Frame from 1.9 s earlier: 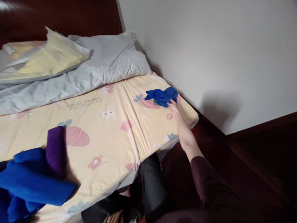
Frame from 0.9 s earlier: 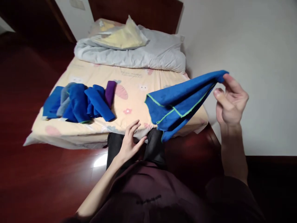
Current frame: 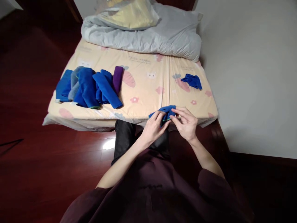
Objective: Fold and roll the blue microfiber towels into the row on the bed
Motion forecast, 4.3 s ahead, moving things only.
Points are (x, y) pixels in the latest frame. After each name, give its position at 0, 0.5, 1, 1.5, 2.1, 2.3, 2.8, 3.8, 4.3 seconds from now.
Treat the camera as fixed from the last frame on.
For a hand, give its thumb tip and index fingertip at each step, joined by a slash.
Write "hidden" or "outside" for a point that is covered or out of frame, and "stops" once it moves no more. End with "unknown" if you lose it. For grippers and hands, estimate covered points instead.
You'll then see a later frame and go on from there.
blue towel with green trim: (165, 113) (154, 123) (137, 128) (127, 130) (99, 138) (97, 137) (91, 136) (116, 135) (146, 124)
left hand: (169, 121)/(168, 116) (145, 118)/(148, 117) (122, 121)/(127, 119) (111, 124)/(116, 121) (51, 136)/(58, 129) (49, 134)/(54, 128) (33, 128)/(35, 130) (61, 132)/(51, 132) unknown
right hand: (171, 115)/(170, 110) (154, 125)/(154, 116) (146, 128)/(142, 127) (135, 130)/(133, 129) (132, 143)/(131, 139) (134, 138)/(132, 136) (146, 128)/(145, 128) (171, 126)/(172, 127) (207, 112)/(208, 113)

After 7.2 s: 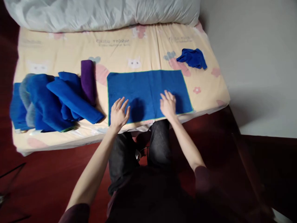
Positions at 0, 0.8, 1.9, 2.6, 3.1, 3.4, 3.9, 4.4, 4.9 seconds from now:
left hand: (130, 109)/(129, 102) (137, 108)/(135, 100) (160, 99)/(159, 92) (119, 91)/(116, 86) (112, 74)/(113, 70) (116, 74)/(112, 67) (123, 86)/(117, 81) stops
right hand: (161, 101)/(158, 95) (161, 102)/(161, 94) (180, 99)/(181, 93) (180, 99)/(181, 92) (179, 100)/(181, 93) (179, 100)/(181, 93) (180, 99)/(181, 93) (148, 86)/(147, 78) (172, 80)/(174, 74)

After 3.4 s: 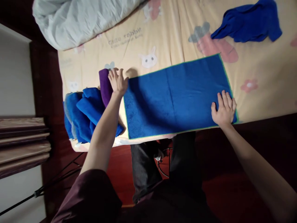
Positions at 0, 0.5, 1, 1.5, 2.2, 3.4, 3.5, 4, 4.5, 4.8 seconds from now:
left hand: (130, 80)/(125, 72) (138, 94)/(132, 87) (138, 94)/(133, 87) (139, 94)/(132, 86) (138, 145)/(134, 133) (146, 157)/(141, 147) (146, 157)/(141, 147) (151, 127)/(154, 123) (167, 78)/(169, 75) (167, 67)/(168, 63)
right hand: (213, 104)/(217, 92) (214, 103)/(217, 93) (167, 89)/(166, 77) (202, 75)/(206, 62) (230, 113)/(235, 102) (176, 144)/(176, 138) (175, 141)/(176, 136) (176, 135)/(176, 135) (176, 131)/(176, 134) (177, 131)/(175, 134)

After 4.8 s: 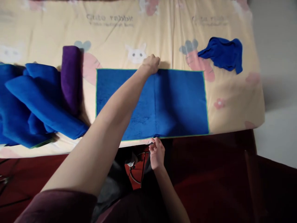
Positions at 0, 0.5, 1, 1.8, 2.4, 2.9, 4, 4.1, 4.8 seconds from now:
blue towel with green trim: (154, 103) (154, 102) (155, 103) (180, 103) hidden hidden (132, 100) (137, 107) (140, 117)
left hand: (156, 69)/(157, 65) (158, 66)/(155, 62) (154, 55)/(153, 54) unknown
right hand: (156, 137)/(154, 139) (156, 137)/(154, 141) (157, 143)/(155, 147) unknown

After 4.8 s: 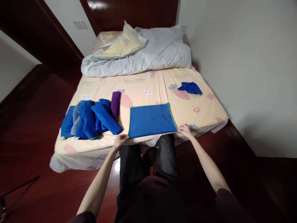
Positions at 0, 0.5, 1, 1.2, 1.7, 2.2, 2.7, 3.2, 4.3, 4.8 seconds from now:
left hand: (131, 135)/(128, 136) (133, 121)/(131, 122) unknown
right hand: (176, 129)/(180, 128) (170, 119)/(174, 118) (165, 105)/(167, 105) (165, 104)/(168, 105) (168, 103)/(169, 105) (165, 102)/(167, 103) (156, 105)/(155, 101) (163, 115)/(163, 109) (173, 127)/(174, 127) (171, 124)/(173, 127)

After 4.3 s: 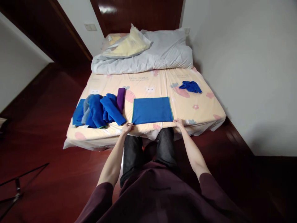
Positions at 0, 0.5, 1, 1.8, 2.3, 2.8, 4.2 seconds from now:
blue towel with green trim: (152, 110) (152, 110) (152, 113) (152, 113) (152, 113) (152, 115) (152, 116)

